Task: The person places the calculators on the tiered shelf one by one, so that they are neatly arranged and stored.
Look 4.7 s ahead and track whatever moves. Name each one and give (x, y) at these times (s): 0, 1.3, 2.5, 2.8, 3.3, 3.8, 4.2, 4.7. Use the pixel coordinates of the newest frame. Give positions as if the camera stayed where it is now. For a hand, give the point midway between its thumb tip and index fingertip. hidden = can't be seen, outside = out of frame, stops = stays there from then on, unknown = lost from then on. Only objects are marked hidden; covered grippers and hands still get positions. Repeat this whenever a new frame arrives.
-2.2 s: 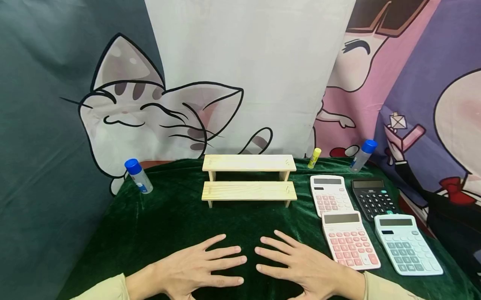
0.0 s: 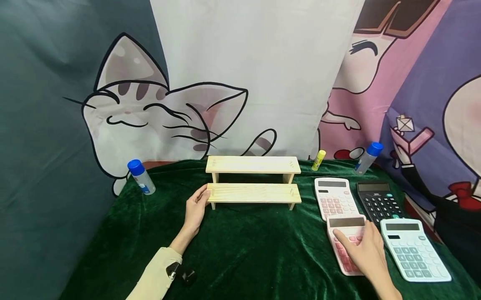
pink calculator: (351, 243) (347, 230) (273, 179) (254, 169) (236, 161) stops
right hand: (353, 227) (341, 221) (266, 175) (246, 165) (231, 158) (229, 158) (238, 166) (247, 175)

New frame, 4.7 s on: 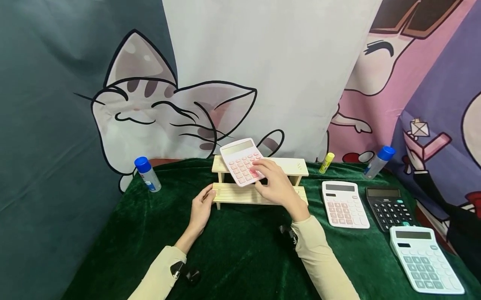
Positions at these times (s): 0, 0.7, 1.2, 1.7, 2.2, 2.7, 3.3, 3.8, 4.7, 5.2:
white calculator with pale pink keys: (345, 204) (345, 204) (345, 204) (345, 204) (345, 204) (345, 204) (344, 203) (343, 198) (326, 175) (297, 163)
right hand: (254, 176) (244, 177) (240, 177) (248, 171) (314, 169) (341, 189) (341, 202) (340, 196) (321, 171) (293, 161)

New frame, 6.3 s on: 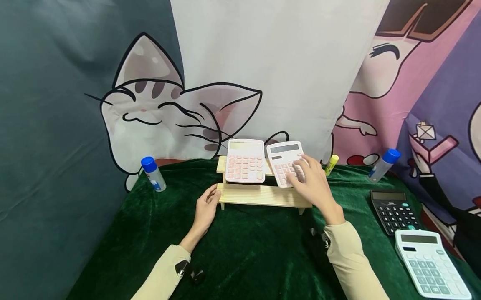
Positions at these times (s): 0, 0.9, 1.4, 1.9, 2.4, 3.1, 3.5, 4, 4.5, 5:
light blue calculator: (431, 264) (431, 264) (431, 264) (431, 264) (431, 264) (431, 264) (431, 264) (429, 263) (427, 263) (418, 256)
right hand: (291, 172) (290, 180) (289, 179) (286, 179) (288, 179) (349, 199) (394, 219) (423, 249) (424, 258) (413, 250)

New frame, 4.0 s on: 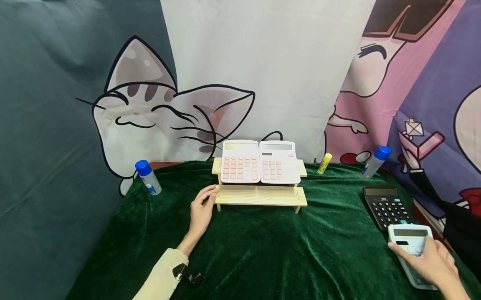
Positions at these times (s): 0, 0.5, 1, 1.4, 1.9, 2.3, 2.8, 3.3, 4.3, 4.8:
light blue calculator: (421, 256) (419, 256) (410, 249) (382, 238) (351, 227) (328, 223) (295, 220) (264, 211) (247, 202) (246, 201)
right hand: (415, 243) (417, 251) (406, 244) (380, 228) (346, 221) (321, 217) (286, 215) (257, 205) (248, 193) (255, 198)

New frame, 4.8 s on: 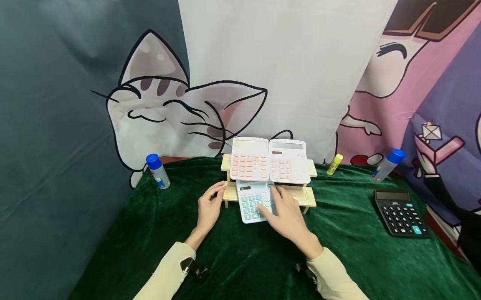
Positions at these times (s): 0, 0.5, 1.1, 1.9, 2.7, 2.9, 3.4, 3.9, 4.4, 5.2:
light blue calculator: (255, 199) (258, 198) (252, 194) hidden (248, 192) stops
right hand: (264, 196) (272, 210) (263, 207) unknown

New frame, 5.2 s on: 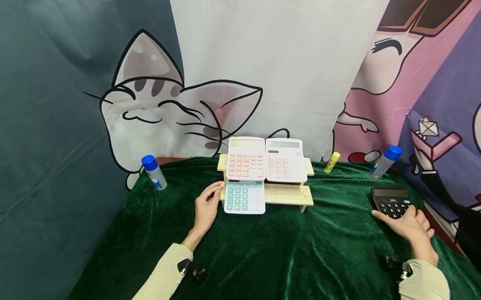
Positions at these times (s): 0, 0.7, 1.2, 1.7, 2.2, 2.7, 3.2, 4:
black calculator: (398, 209) (397, 209) (390, 195) (370, 178) (334, 190) (304, 214) (297, 209) (290, 200)
right hand: (399, 210) (401, 214) (395, 200) (374, 184) (336, 194) (307, 217) (301, 211) (293, 203)

